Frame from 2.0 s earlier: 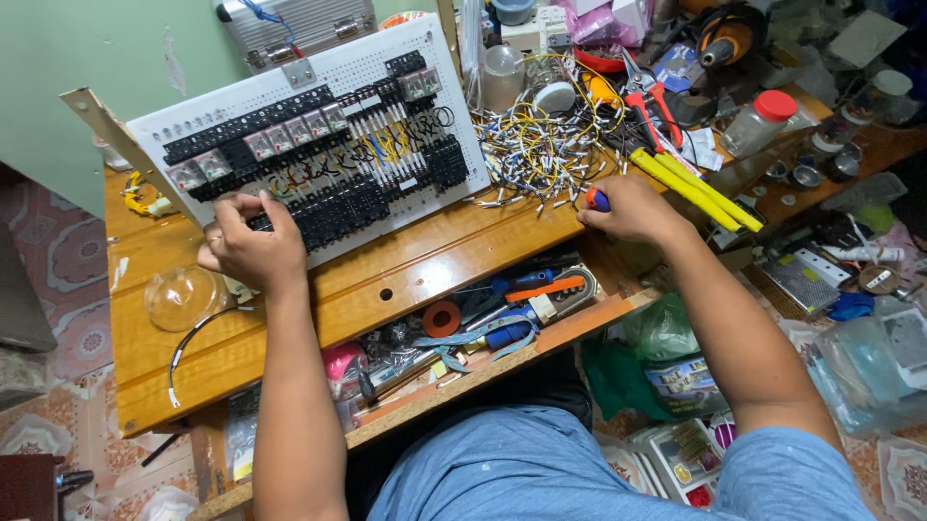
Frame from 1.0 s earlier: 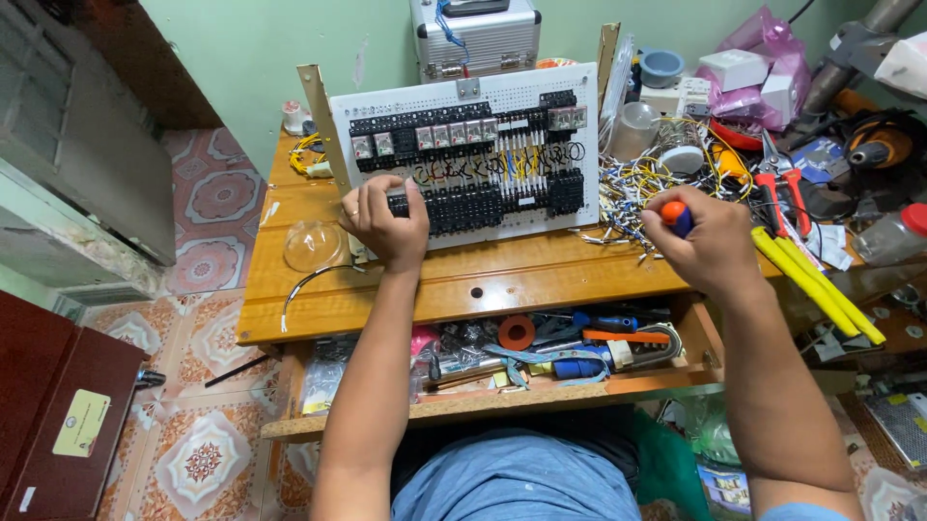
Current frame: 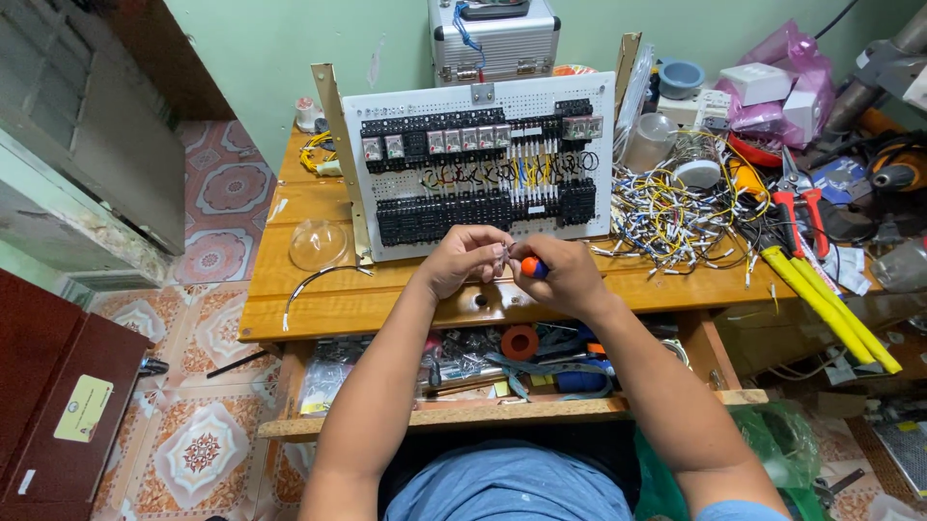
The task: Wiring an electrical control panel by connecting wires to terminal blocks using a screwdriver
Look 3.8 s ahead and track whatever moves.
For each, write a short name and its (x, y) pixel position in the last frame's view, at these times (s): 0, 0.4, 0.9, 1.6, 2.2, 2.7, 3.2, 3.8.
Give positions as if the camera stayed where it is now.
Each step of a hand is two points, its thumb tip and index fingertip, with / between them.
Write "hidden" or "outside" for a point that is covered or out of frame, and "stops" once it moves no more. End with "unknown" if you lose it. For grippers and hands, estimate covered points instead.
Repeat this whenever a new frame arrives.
short black wire with white ends: (505, 252) (506, 247) (504, 244) (492, 225) (497, 226) (496, 223) (409, 180) (421, 179)
left hand: (504, 247)/(513, 244) (509, 253)/(514, 239) (512, 261)/(517, 235) (497, 222)/(498, 216) (502, 224)/(498, 215) (505, 229)/(499, 225) (411, 181)/(406, 180) (420, 183)/(416, 184)

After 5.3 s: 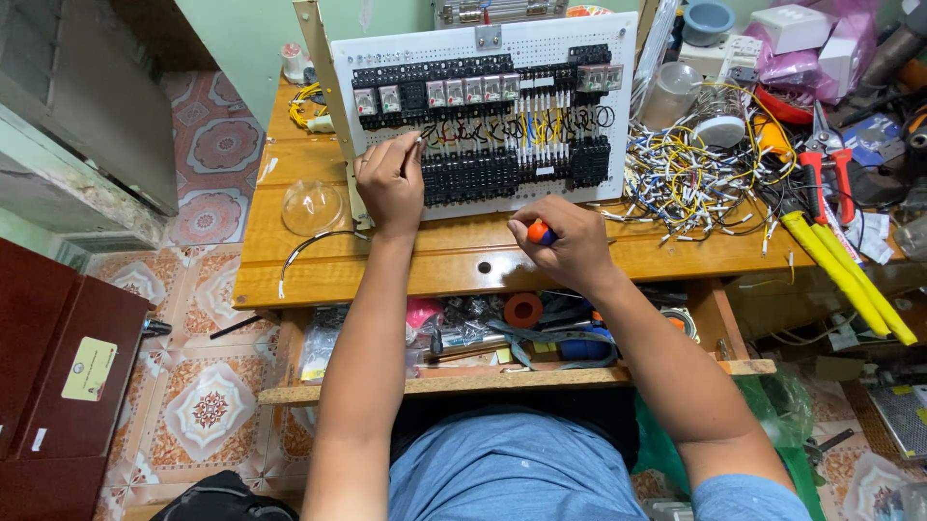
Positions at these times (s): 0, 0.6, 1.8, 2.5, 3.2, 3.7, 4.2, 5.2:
orange and blue screwdriver: (542, 233) (537, 242) (446, 176) (431, 190) (421, 182) (417, 178) (436, 175) (474, 171)
right hand: (514, 223)/(516, 224) (524, 240)/(508, 236) (446, 191)/(448, 179) (429, 211)/(414, 202) (420, 203)/(395, 157) (398, 197)/(398, 157) (419, 205)/(392, 164) (479, 165)/(489, 155)

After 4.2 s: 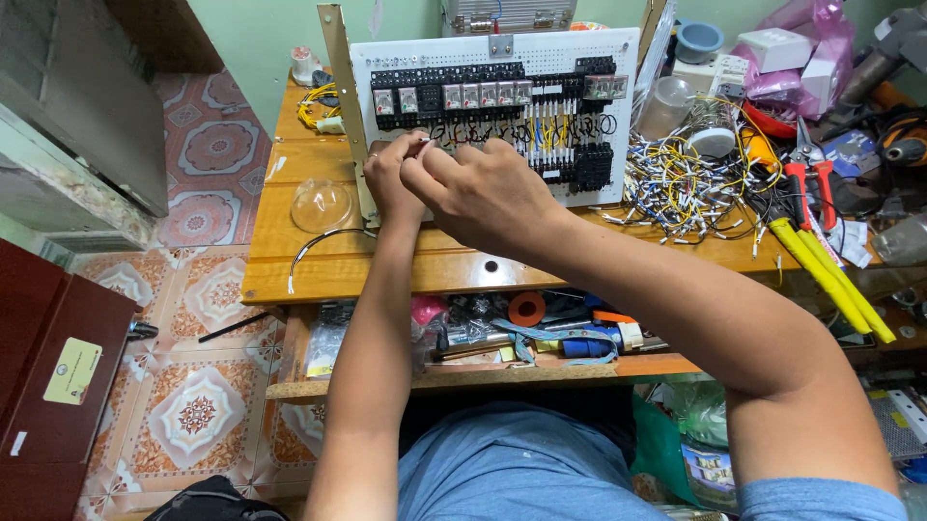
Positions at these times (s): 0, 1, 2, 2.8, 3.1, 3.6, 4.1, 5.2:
orange and blue screwdriver: (458, 169) (495, 166) (529, 218) stops
left hand: (433, 145)/(428, 139) (430, 142)/(426, 140) (447, 140)/(436, 135) (418, 136)/(413, 154) (424, 126)/(409, 126) (429, 138)/(420, 127) (418, 147)/(412, 142) (424, 141)/(410, 137)
right hand: (439, 198)/(416, 158) (500, 160)/(510, 150) (541, 196)/(542, 200) (538, 203)/(541, 206) stops

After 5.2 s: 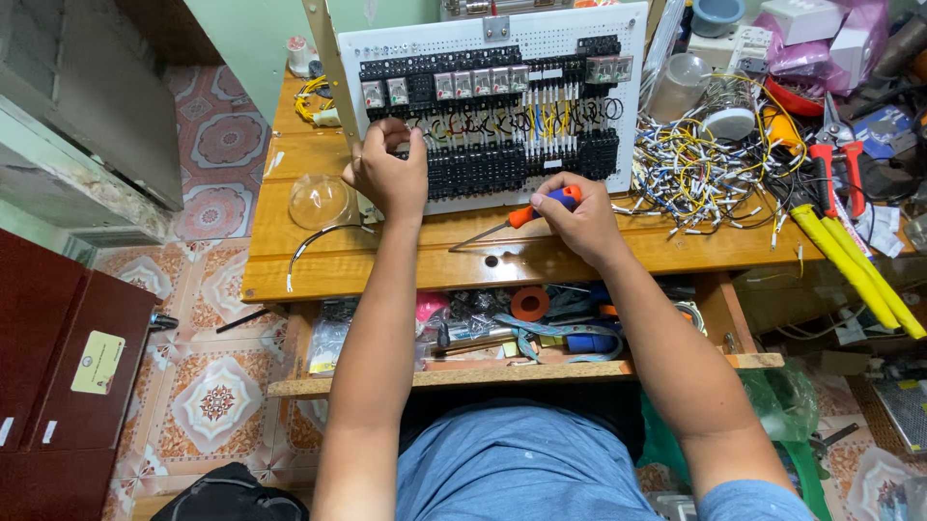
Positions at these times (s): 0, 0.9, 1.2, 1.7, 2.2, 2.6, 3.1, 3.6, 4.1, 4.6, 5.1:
left hand: (418, 133)/(403, 129) (419, 135)/(414, 132) (416, 122)/(409, 127) (419, 122)/(416, 126) (417, 123)/(414, 129) (419, 122)/(416, 125) (419, 126)/(417, 130) (415, 136)/(419, 143) stops

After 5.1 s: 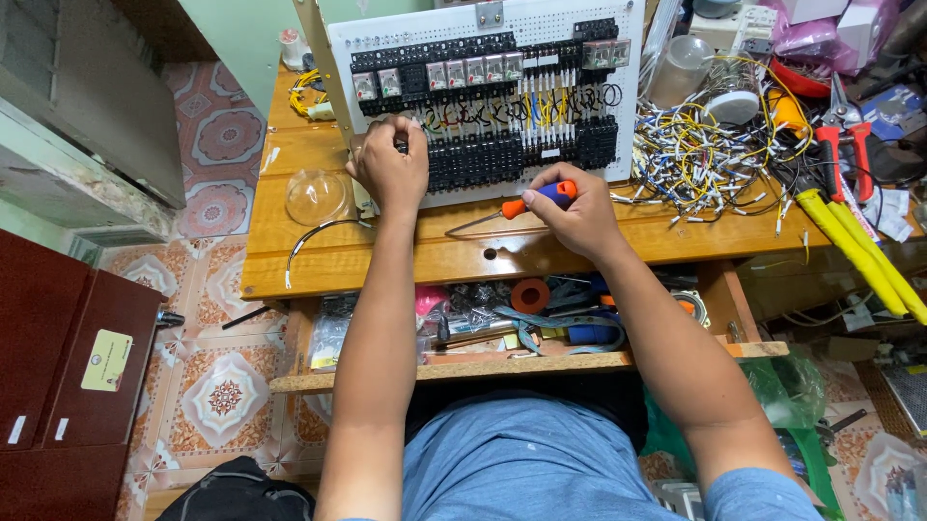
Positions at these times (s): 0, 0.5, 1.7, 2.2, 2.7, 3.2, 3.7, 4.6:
orange and blue screwdriver: (514, 207) (461, 126) hidden hidden hidden hidden hidden hidden
right hand: (525, 196)/(530, 191) (462, 122)/(475, 114) (365, 124)/(385, 102) (398, 112)/(373, 92) (380, 111)/(373, 91) (384, 109)/(378, 96) (375, 117)/(377, 93) (376, 116)/(380, 89)

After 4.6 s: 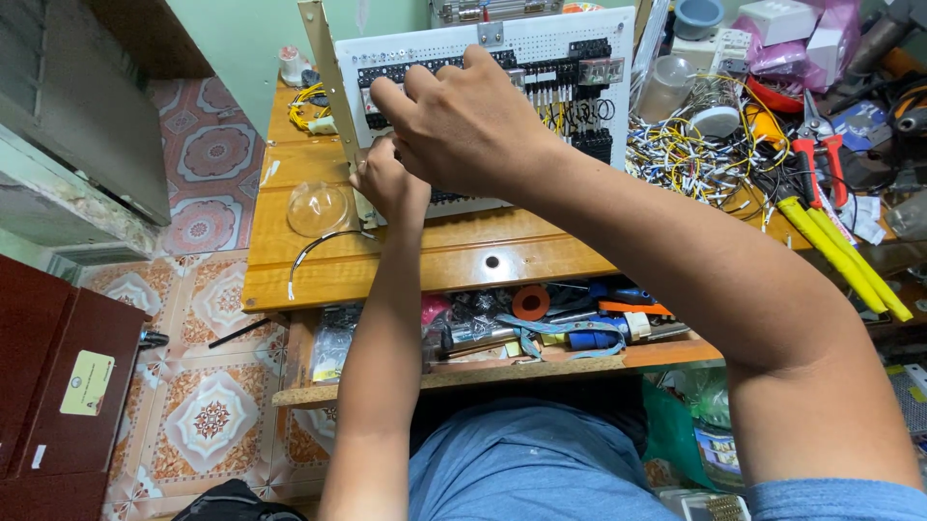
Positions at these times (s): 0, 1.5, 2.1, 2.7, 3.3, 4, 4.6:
orange and blue screwdriver: hidden (421, 116) (702, 285) (764, 353) (766, 351) (773, 341) (775, 340)
left hand: (409, 143)/(415, 143) (413, 145)/(418, 146) (415, 141)/(412, 143) (589, 169)/(593, 171) (780, 231)/(800, 216) (697, 205)/(697, 193) (721, 210)/(706, 181)
right hand: (397, 129)/(402, 103) (410, 121)/(446, 107) (706, 223)/(686, 258) (764, 304)/(739, 333) (761, 314)/(738, 335) (768, 318)/(744, 336) (769, 320)/(747, 335)

